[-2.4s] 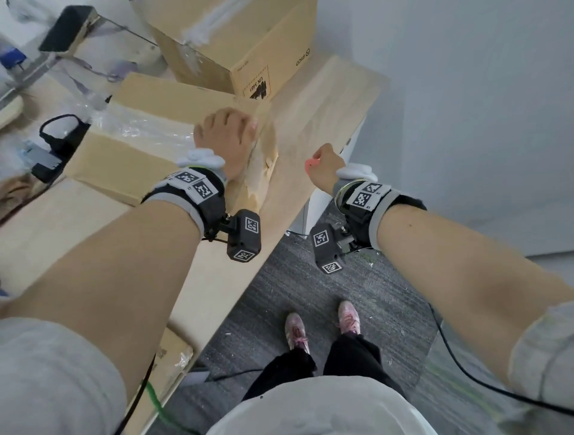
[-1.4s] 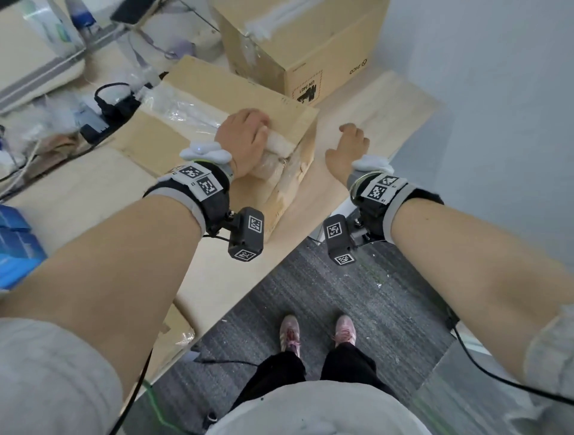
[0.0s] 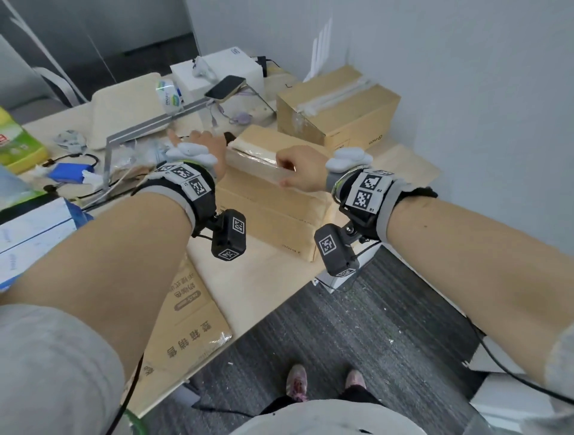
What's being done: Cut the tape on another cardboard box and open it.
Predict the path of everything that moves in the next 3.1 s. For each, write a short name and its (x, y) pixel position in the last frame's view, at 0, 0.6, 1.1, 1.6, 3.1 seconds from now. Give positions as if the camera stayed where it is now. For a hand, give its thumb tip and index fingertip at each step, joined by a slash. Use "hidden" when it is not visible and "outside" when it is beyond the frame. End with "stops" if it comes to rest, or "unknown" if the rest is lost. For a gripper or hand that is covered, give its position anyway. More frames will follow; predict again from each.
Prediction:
large taped cardboard box: (269, 188) (297, 201) (300, 209) (294, 215) (284, 201)
right hand: (282, 183)/(287, 174) (335, 202)/(317, 201) (359, 230)/(337, 218) (324, 256)/(308, 209) (263, 149)/(251, 136)

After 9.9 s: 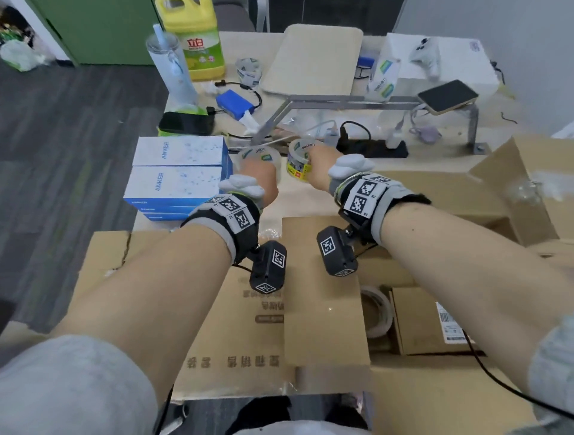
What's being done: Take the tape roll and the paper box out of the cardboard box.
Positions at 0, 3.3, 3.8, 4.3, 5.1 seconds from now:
clear tape roll: (258, 160) (259, 176) stops
tape roll with yellow label: (301, 159) (284, 166) stops
clear tape roll: (375, 311) (377, 308) (375, 233) (286, 158) (246, 144)
clear tape roll: hidden (461, 279) (436, 220) (318, 138) (286, 140)
left hand: (267, 179)/(267, 178) (407, 305)/(396, 310) (404, 195)/(370, 219) (278, 156)/(268, 152) (250, 161)/(254, 160)
right hand: (308, 171)/(309, 163) (450, 271)/(457, 285) (420, 181)/(438, 192) (317, 144)/(329, 150) (285, 158)/(288, 157)

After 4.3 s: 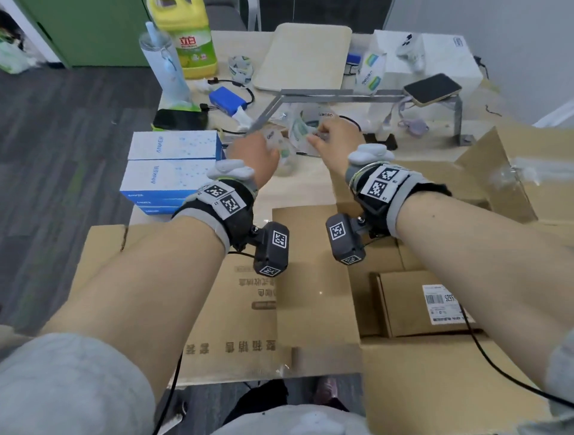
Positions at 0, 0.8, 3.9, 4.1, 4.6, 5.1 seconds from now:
clear tape roll: (278, 149) (239, 138) (239, 145) stops
clear tape roll: (308, 127) (282, 136) (279, 141) stops
small brown paper box with barcode label: (426, 303) (426, 303) (423, 273) (419, 245) (334, 169) (277, 174)
left hand: (270, 146)/(261, 143) (243, 155)/(248, 154) (403, 270)/(372, 268) (391, 239)/(354, 235) (294, 172)/(271, 171) (249, 188)/(235, 193)
right hand: (307, 134)/(318, 140) (277, 150)/(280, 149) (433, 271)/(452, 271) (444, 244)/(454, 244) (352, 171)/(378, 150) (300, 169)/(312, 159)

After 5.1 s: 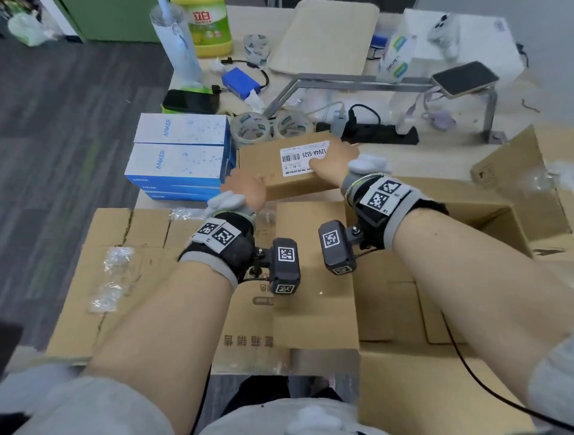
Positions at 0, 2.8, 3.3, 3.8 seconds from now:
large taped cardboard box: (430, 291) (420, 288) (465, 288) (536, 255)
small brown paper box with barcode label: (287, 165) (250, 165) stops
right hand: (311, 161)/(325, 151) (535, 195)/(540, 207) outside outside

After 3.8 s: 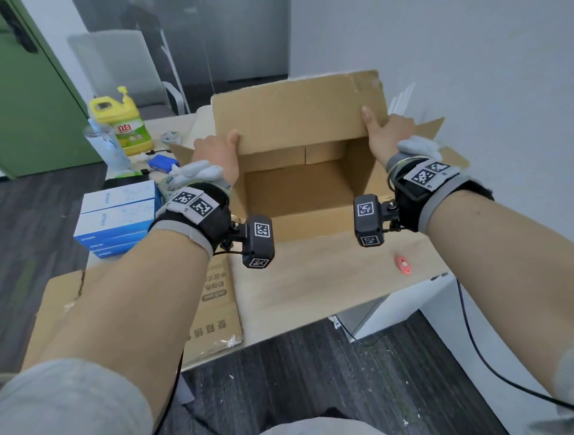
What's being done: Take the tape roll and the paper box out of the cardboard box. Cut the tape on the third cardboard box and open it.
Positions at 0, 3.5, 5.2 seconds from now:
large taped cardboard box: (305, 166) (313, 254) (328, 269)
small red box cutter: (403, 264) hidden (372, 220)
left hand: (234, 132)/(219, 153) (324, 235)/(300, 221) unknown
right hand: (362, 105)/(379, 135) (404, 260)/(408, 253) (363, 224)/(362, 219)

